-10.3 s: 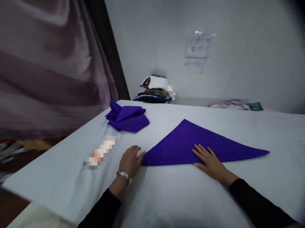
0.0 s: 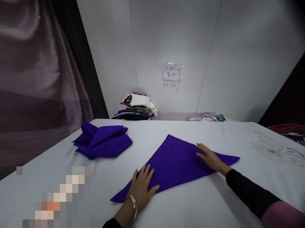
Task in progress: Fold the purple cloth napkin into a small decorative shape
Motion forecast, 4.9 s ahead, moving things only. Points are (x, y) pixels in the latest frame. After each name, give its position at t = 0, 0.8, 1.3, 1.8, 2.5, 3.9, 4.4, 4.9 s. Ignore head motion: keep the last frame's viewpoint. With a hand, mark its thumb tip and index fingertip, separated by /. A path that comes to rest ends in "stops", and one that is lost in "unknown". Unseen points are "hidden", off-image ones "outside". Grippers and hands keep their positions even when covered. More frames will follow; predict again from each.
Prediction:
right hand: (198, 154)/(195, 147) (168, 146)/(167, 139) (171, 138)/(170, 136) (171, 137)/(169, 137) (170, 136)/(170, 136) (168, 140)/(167, 137) (166, 153)/(164, 145) (171, 153)/(171, 144)

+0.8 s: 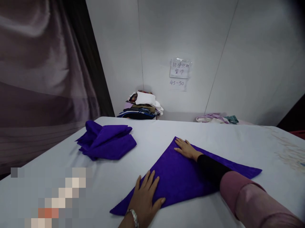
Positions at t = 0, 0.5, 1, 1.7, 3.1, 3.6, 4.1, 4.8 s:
right hand: (175, 149)/(174, 141) (178, 140)/(176, 138) (178, 139)/(176, 140) (177, 138)/(177, 138) (175, 144)/(174, 139) (172, 159)/(171, 148) (179, 159)/(178, 148) unknown

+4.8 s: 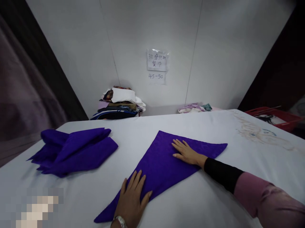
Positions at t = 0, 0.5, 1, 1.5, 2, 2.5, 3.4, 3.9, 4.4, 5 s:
purple cloth napkin: (163, 161) (163, 161) (163, 161) (163, 161) (174, 164) (191, 205) (212, 197) (198, 181) (197, 180) (197, 179)
left hand: (149, 192)/(146, 176) (146, 192)/(144, 175) (149, 191)/(146, 175) (148, 194)/(145, 177) (118, 211)/(130, 197) outside (176, 172)/(178, 183) (174, 166)/(169, 173) (171, 167)/(168, 174) (170, 165)/(170, 169)

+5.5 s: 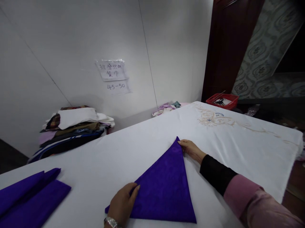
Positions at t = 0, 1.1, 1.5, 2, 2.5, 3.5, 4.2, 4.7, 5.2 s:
purple cloth napkin: (164, 189) (165, 186) (165, 185) (165, 185) (165, 184) (170, 180) (178, 174) (178, 173) (167, 180)
left hand: (138, 186)/(139, 187) (133, 187)/(134, 186) (131, 186)/(132, 185) (132, 186)/(132, 185) (126, 188)/(127, 187) (105, 200)/(107, 195) (157, 217)/(148, 192) (110, 216)/(99, 209) (114, 202)/(110, 197)
right hand: (178, 142)/(179, 145) (179, 141)/(181, 143) (179, 141)/(180, 143) (180, 140)/(180, 143) (179, 140)/(179, 140) (180, 141)/(178, 139) stops

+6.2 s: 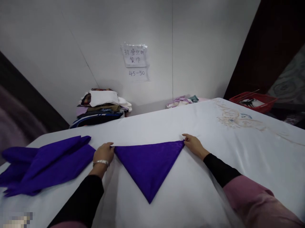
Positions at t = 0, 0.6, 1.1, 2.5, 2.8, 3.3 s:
purple cloth napkin: (150, 165) (155, 161) (158, 170) (155, 164) (153, 165) (150, 166)
left hand: (114, 147)/(114, 144) (159, 191)/(162, 179) (136, 207)/(144, 202) (163, 205)/(158, 178) (170, 205)/(166, 179) (168, 201)/(164, 177)
right hand: (187, 141)/(182, 135) (189, 144)/(184, 140) (197, 156)/(192, 153) (198, 158)/(196, 159) (199, 155)/(194, 152) (174, 201)/(167, 176)

